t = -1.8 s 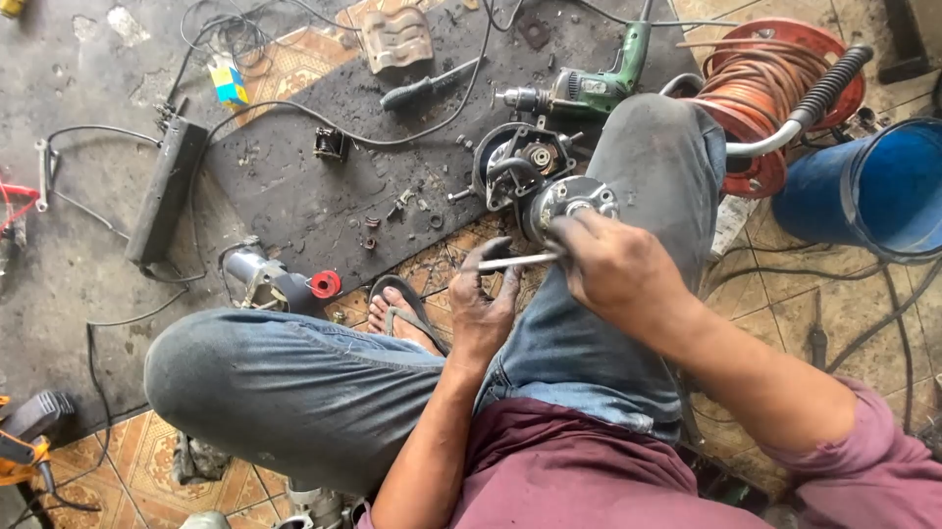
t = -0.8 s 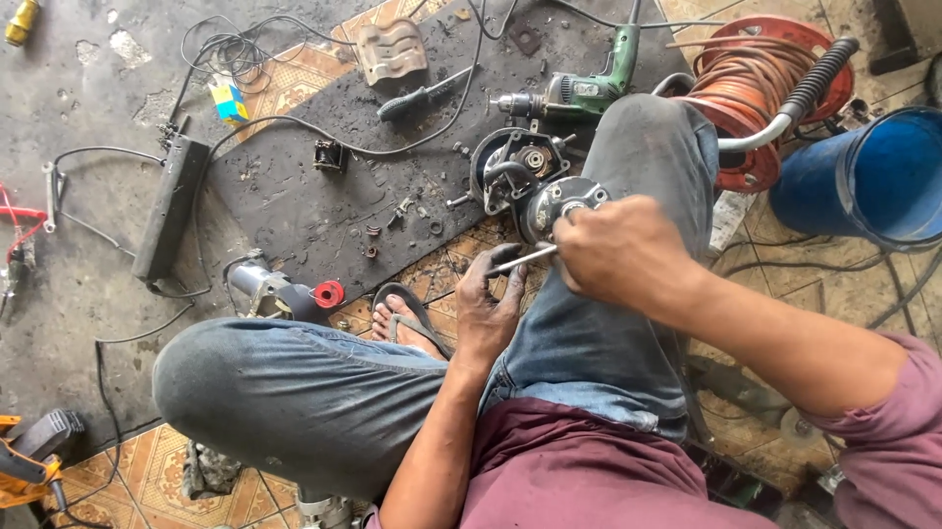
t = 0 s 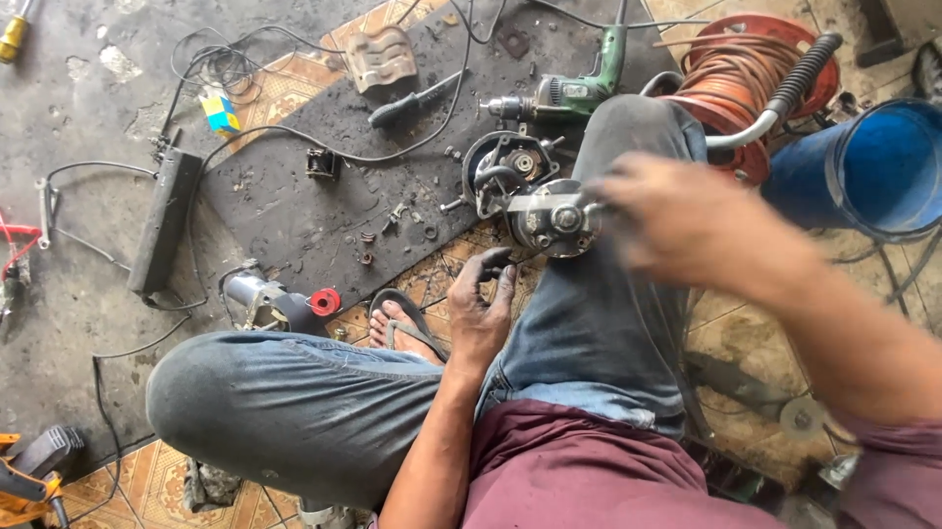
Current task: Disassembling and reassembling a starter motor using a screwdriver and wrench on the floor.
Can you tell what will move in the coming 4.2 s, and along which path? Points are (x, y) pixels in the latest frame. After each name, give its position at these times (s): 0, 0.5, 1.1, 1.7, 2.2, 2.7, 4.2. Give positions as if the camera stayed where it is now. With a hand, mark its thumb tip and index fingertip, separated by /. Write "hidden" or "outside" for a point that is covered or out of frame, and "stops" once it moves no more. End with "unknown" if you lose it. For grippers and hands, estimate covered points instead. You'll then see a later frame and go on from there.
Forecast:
long metal through bolt: (553, 231) (627, 189) (590, 199) hidden hidden hidden hidden
left hand: (512, 271)/(508, 251) (511, 272)/(510, 252) (515, 275)/(513, 257) (516, 269)/(514, 247) (511, 268)/(510, 248) (512, 270)/(512, 251) (450, 271)/(448, 250)
right hand: (604, 220)/(587, 180) (708, 173)/(703, 159) (656, 232)/(650, 226) (623, 213)/(594, 195) (617, 212)/(605, 205) (625, 221)/(610, 205) (621, 217)/(622, 210)

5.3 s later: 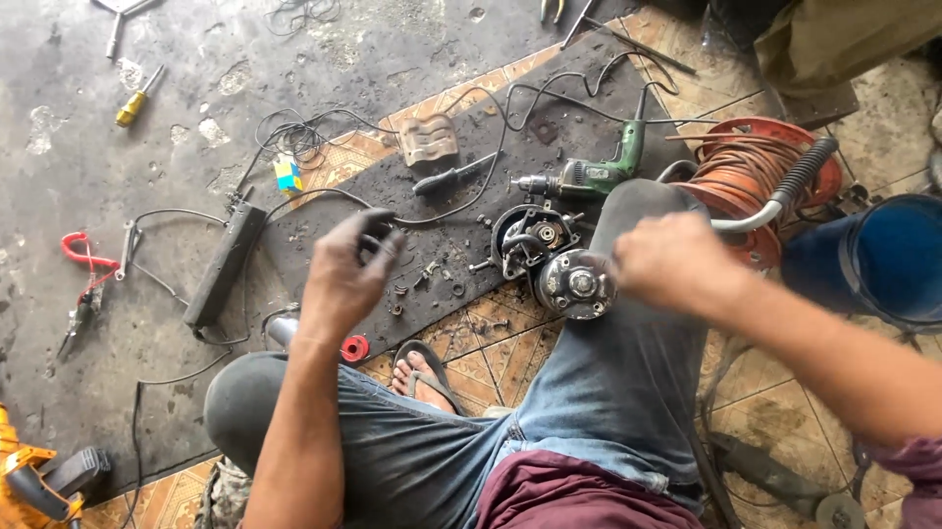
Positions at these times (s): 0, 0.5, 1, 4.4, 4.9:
left hand: (402, 239)/(392, 216) (418, 268)/(403, 233) (426, 281)/(415, 246) (421, 282)/(407, 247) (425, 296)/(416, 259)
right hand: (610, 262)/(640, 269) (692, 50)/(691, 22) (623, 266)/(613, 254) (660, 39)/(665, 4) (615, 273)/(607, 260)

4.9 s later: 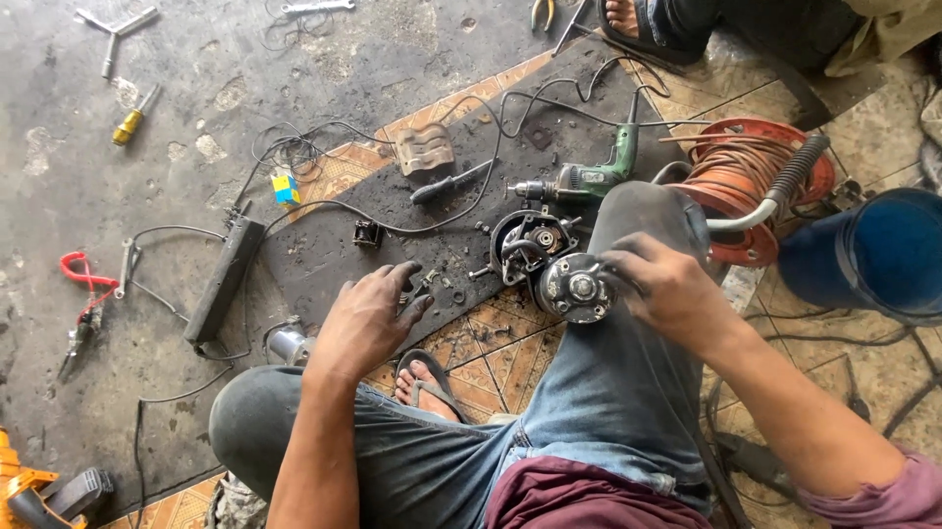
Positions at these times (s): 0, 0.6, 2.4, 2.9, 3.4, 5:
Y-shaped socket wrench: (113, 32) (113, 32) (130, 108) (145, 102) (179, 22) hidden
starter motor: (564, 278) (562, 285) hidden hidden (559, 304) (565, 331)
left hand: (424, 306)/(415, 270) (323, 361)/(302, 292) (144, 159)/(111, 148) (168, 138)/(157, 154) (185, 75)/(189, 116) unknown
right hand: (607, 277)/(599, 265) (556, 311)/(587, 256) unknown

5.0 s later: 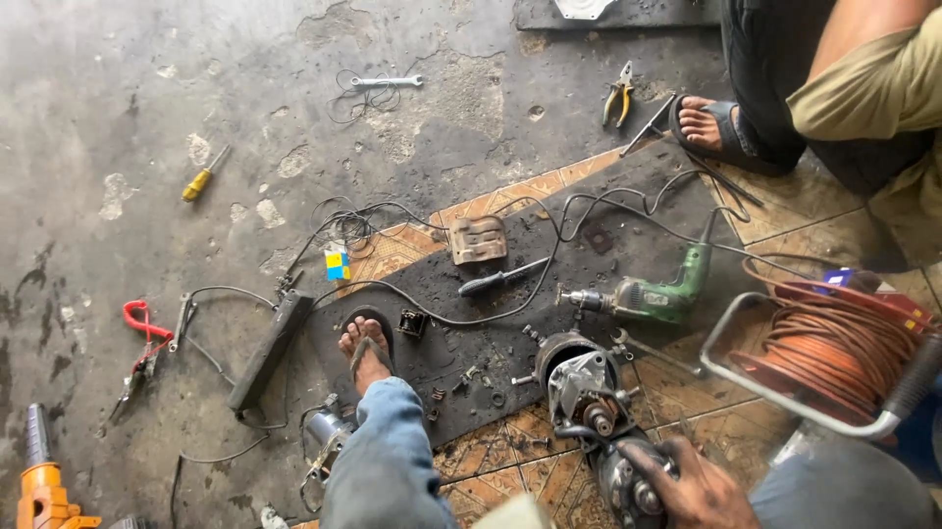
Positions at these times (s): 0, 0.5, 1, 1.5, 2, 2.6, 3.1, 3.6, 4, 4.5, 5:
Y-shaped socket wrench: hidden hidden hidden outside outside (733, 507) (765, 527) outside outside outside outside
starter motor: (615, 448) (592, 484) (606, 488) (599, 463) (606, 528) (598, 433) (596, 475) (592, 489) (593, 477) (592, 494) (598, 501)
right hand: (639, 489)/(626, 441) outside/(601, 462) (663, 507)/(640, 477) (638, 462)/(680, 478) outside (778, 524)/(714, 479) outside/(708, 485) outside outside outside outside

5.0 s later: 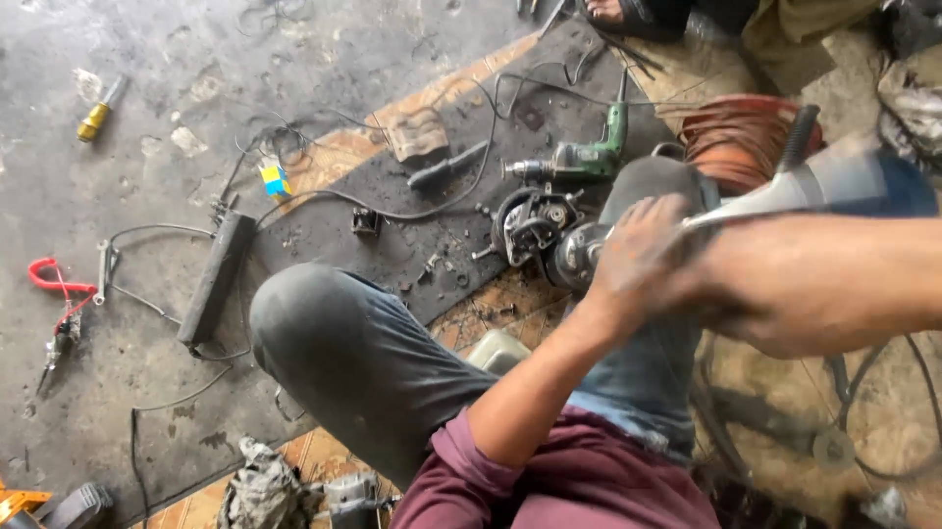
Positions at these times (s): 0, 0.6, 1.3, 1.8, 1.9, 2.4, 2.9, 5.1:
Y-shaped socket wrench: (692, 222) (700, 215) (700, 214) (679, 204) (667, 204) (659, 249) (657, 252) (656, 228)
starter motor: (567, 247) (572, 240) (581, 224) (586, 228) (581, 226) (573, 235) (547, 253) (552, 232)
left hand: (676, 228)/(682, 208) (698, 232)/(713, 215) (641, 266)/(633, 186) (614, 280)/(608, 185) (616, 286)/(600, 183) (584, 273)/(582, 247) (641, 271)/(638, 265) (653, 270)/(640, 236)
right hand: (775, 279)/(748, 271) (778, 219)/(763, 214) (743, 186)/(677, 188) (719, 187)/(714, 180) (715, 199)/(677, 179) (688, 236)/(633, 249) (703, 224)/(656, 197) (776, 149)/(792, 132)

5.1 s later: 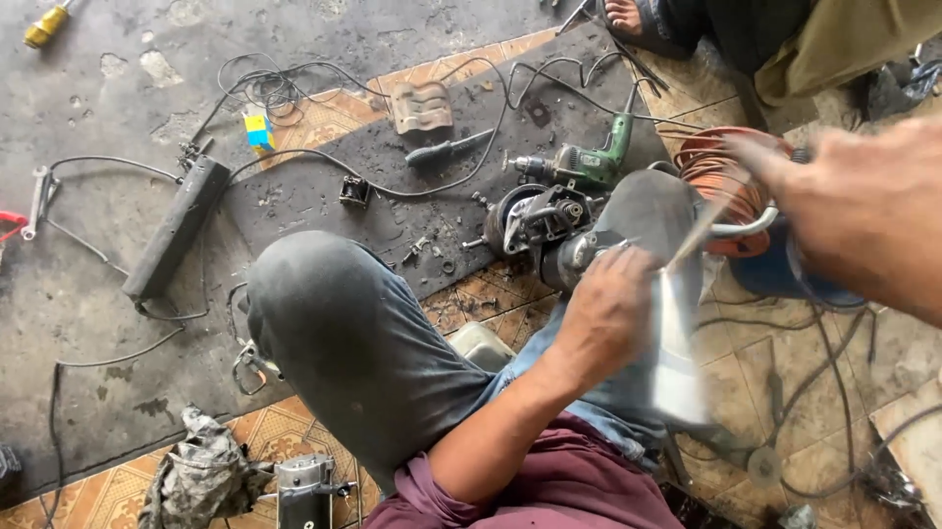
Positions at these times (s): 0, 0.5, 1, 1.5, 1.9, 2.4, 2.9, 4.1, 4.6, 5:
Y-shaped socket wrench: (671, 266) (656, 277) (670, 284) (659, 275) (660, 283) (646, 274) (641, 290) (674, 303) (654, 320) (640, 334)
starter motor: (568, 247) (560, 253) (552, 260) (551, 254) (549, 264) (553, 260) (555, 268) (559, 265) (559, 272) (558, 274)
left hand: (661, 306)/(655, 270) (656, 303)/(653, 279) (655, 295)/(654, 292) (639, 290)/(655, 274) (652, 288)/(652, 281) (626, 283)/(638, 270) (631, 305)/(643, 284) (607, 310)/(547, 259) (584, 309)/(549, 254) (598, 315)/(549, 260)
right hand: (804, 219)/(817, 206) (740, 344)/(670, 324) (764, 301)/(765, 276) (728, 319)/(683, 320) (711, 291)/(678, 240) (722, 305)/(681, 266) (722, 286)/(664, 259) (682, 305)/(651, 288) (667, 305)/(654, 304) (645, 327)/(651, 340)

